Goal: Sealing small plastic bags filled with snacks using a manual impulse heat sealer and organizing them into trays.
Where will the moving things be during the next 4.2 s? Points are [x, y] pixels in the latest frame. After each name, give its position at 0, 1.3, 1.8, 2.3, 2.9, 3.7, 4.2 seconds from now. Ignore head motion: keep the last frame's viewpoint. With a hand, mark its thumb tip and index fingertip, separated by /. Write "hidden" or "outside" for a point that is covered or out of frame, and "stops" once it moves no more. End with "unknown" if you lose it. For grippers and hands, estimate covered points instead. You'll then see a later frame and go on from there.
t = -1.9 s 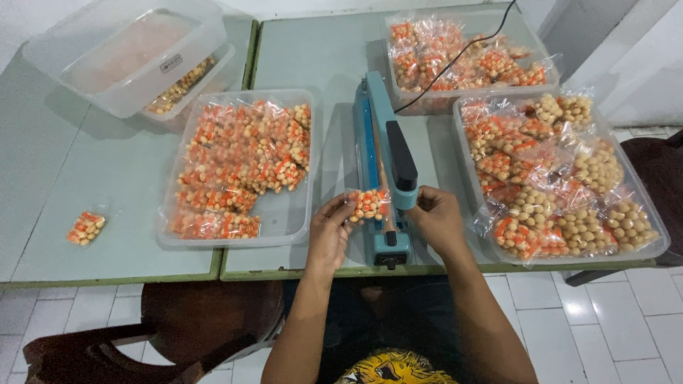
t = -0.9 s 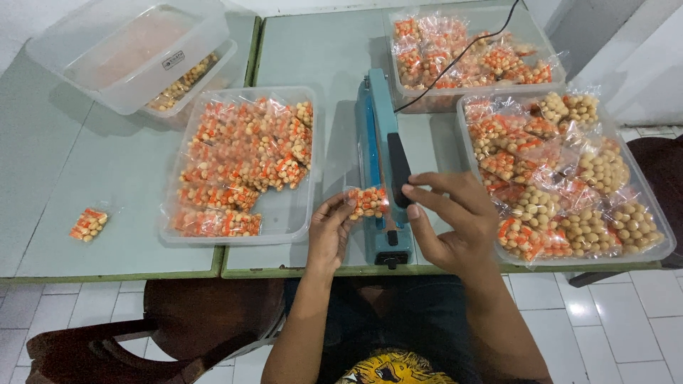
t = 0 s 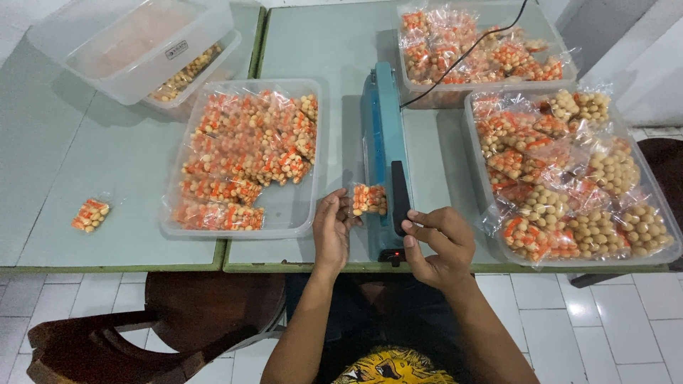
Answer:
blue impulse heat sealer arm with black handle: [393, 155] [392, 156] [400, 138] stops
small orange-printed snack bag: [369, 199] [369, 201] [370, 201] [373, 202] [371, 198] [392, 277] [392, 268]
left hand: [335, 198]/[345, 191] [351, 204]/[353, 197] [356, 205]/[355, 197] [357, 198]/[359, 194] [361, 192]/[360, 191] [384, 258]/[392, 241] [385, 253]/[385, 251]
right hand: [408, 233]/[398, 228] [408, 233]/[399, 229] [441, 193]/[421, 166] [412, 199]/[412, 202] [405, 193]/[404, 197] [404, 267]/[400, 269] [418, 262]/[407, 251]

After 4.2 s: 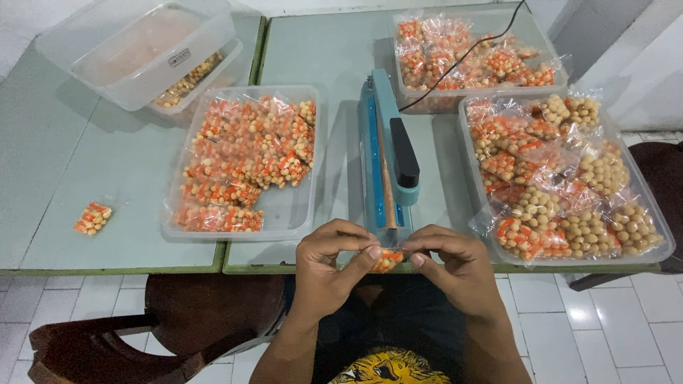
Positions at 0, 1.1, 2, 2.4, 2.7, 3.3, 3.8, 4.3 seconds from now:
small orange-printed snack bag: [386, 259] [490, 221] [543, 128] stops
small orange-printed snack bag: [292, 167] [292, 167] [292, 167] [292, 167] [283, 163] [400, 261] [396, 259] [387, 266]
left hand: [380, 247]/[380, 246] [344, 238]/[346, 235] [269, 177]/[256, 168] [262, 162]/[266, 163] [269, 158]/[273, 155] [391, 257]/[392, 262] [390, 248]/[393, 243] [368, 243]/[372, 242]
right hand: [413, 257]/[402, 247] [517, 226]/[515, 221] [534, 129]/[547, 118] [491, 224]/[491, 211] [488, 237]/[488, 228] [385, 266]/[379, 240] [404, 255]/[394, 244] [403, 251]/[397, 250]

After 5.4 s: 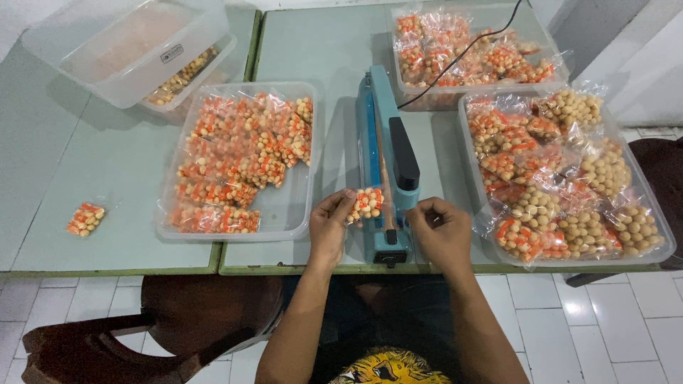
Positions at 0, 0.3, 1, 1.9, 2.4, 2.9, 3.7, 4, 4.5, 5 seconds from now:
blue impulse heat sealer arm with black handle: [394, 138] [394, 138] [394, 139] [387, 159] [387, 158] [387, 157] [387, 155] [390, 141] stops
left hand: [355, 195]/[354, 192] [352, 191]/[351, 189] [355, 190]/[353, 188] [350, 189]/[348, 183] [324, 192]/[344, 186] [326, 192]/[347, 189] [357, 197]/[362, 198] stops
right hand: [409, 203]/[409, 214] [453, 192]/[450, 176] [422, 209]/[405, 181] [399, 243]/[394, 235] [403, 243]/[393, 233] [403, 241]/[394, 233] [402, 245]/[394, 229] [419, 216]/[409, 182] [406, 198]/[407, 200] [397, 193]/[399, 200]

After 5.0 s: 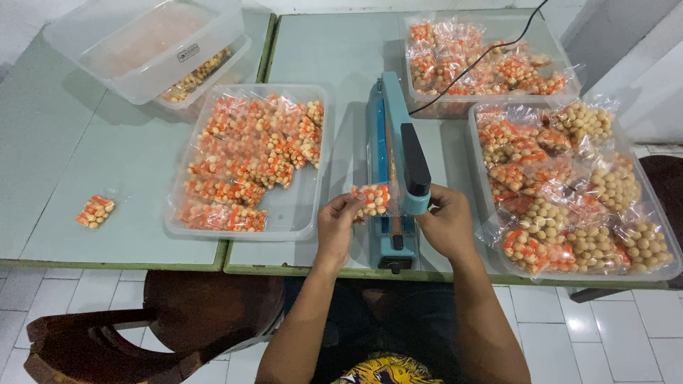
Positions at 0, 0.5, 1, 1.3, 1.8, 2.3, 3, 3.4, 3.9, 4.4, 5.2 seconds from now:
small orange-printed snack bag: [371, 199] [378, 254] [391, 285] [390, 282] [406, 280] [446, 281] [434, 278] [431, 282] [541, 184] [544, 176] [544, 176]
small orange-printed snack bag: [277, 172] [277, 172] [277, 172] [277, 172] [277, 172] [277, 172] [277, 172] [277, 172] [277, 172] [277, 172] [260, 175]
left hand: [366, 196]/[363, 202] [379, 268]/[372, 250] [386, 264]/[395, 264] [380, 257]/[386, 253] [390, 262]/[396, 258] [395, 273]/[395, 274] [413, 258]/[418, 253] [419, 266]/[413, 262] [328, 229]/[327, 224] [246, 189]/[234, 180] [277, 163]/[274, 166]
right hand: [406, 198]/[408, 205] [409, 251]/[405, 246] [411, 267]/[405, 265] [422, 268]/[417, 259] [426, 265]/[424, 264] [469, 270]/[468, 266] [453, 264]/[453, 258] [447, 268]/[447, 264] [580, 186]/[576, 178] [537, 206]/[540, 205] [513, 246]/[517, 246]

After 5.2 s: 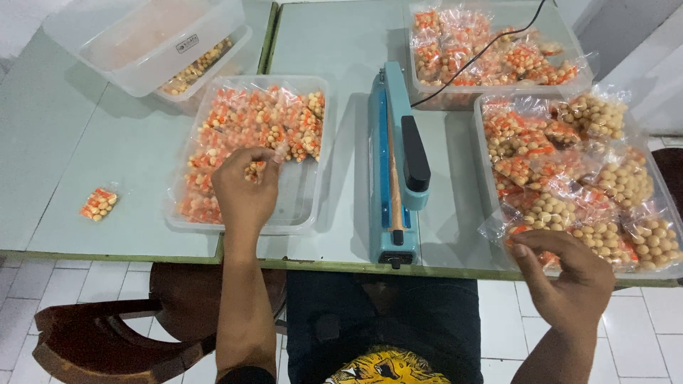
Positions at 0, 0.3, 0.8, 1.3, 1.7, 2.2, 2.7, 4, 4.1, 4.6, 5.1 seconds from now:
blue impulse heat sealer arm with black handle: [406, 135] [406, 135] [406, 135] [406, 135] [406, 135] [406, 135] [406, 140] [401, 154] stops
small orange-printed snack bag: [259, 167] [351, 240] [397, 295] [376, 234] [379, 193] [375, 187] stops
left hand: [277, 155]/[273, 159] [342, 222]/[338, 221] [397, 283]/[397, 275] [364, 239]/[370, 226] [365, 191]/[365, 188] [363, 183]/[360, 180] [365, 184]/[361, 180] [333, 180]/[352, 176] [333, 181]/[353, 177] [346, 183]/[356, 180] [361, 187]/[363, 184]
right hand: [517, 241]/[521, 241] [447, 261]/[449, 247] [400, 290]/[398, 284] [398, 220]/[395, 219] [411, 188]/[412, 187] [440, 172]/[435, 174] [427, 199]/[416, 176] [404, 231]/[408, 244] stops

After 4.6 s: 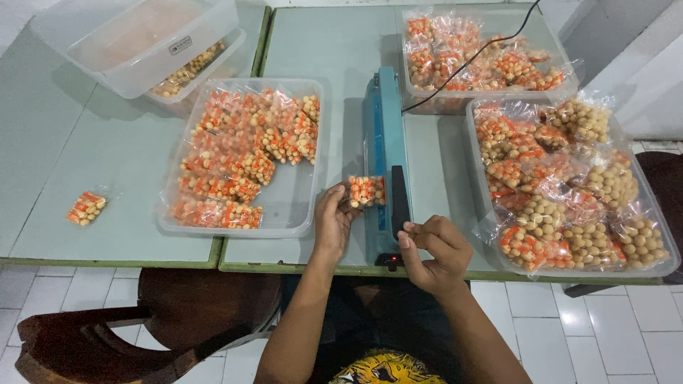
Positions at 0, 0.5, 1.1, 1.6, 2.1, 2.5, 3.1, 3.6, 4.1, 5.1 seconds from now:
blue impulse heat sealer arm with black handle: [395, 158] [393, 158] [400, 142] stops
small orange-printed snack bag: [367, 191] [367, 191] [368, 190] [369, 191] [369, 192] [368, 192] [383, 276] [378, 278] [397, 276] [405, 279]
left hand: [340, 187]/[350, 183] [356, 190]/[357, 188] [355, 191]/[358, 188] [357, 191]/[358, 189] [365, 189]/[365, 186] [361, 190]/[359, 185] [369, 283]/[370, 254] [372, 259]/[378, 257] [395, 263]/[398, 261] [405, 262]/[403, 260]
right hand: [400, 232]/[404, 248] [400, 230]/[402, 247] [459, 171]/[441, 155] [412, 196]/[413, 201] [401, 195]/[405, 201] [406, 191]/[401, 194] [404, 264]/[396, 260] [406, 269]/[396, 255] [417, 261]/[410, 258] [424, 263]/[418, 259]

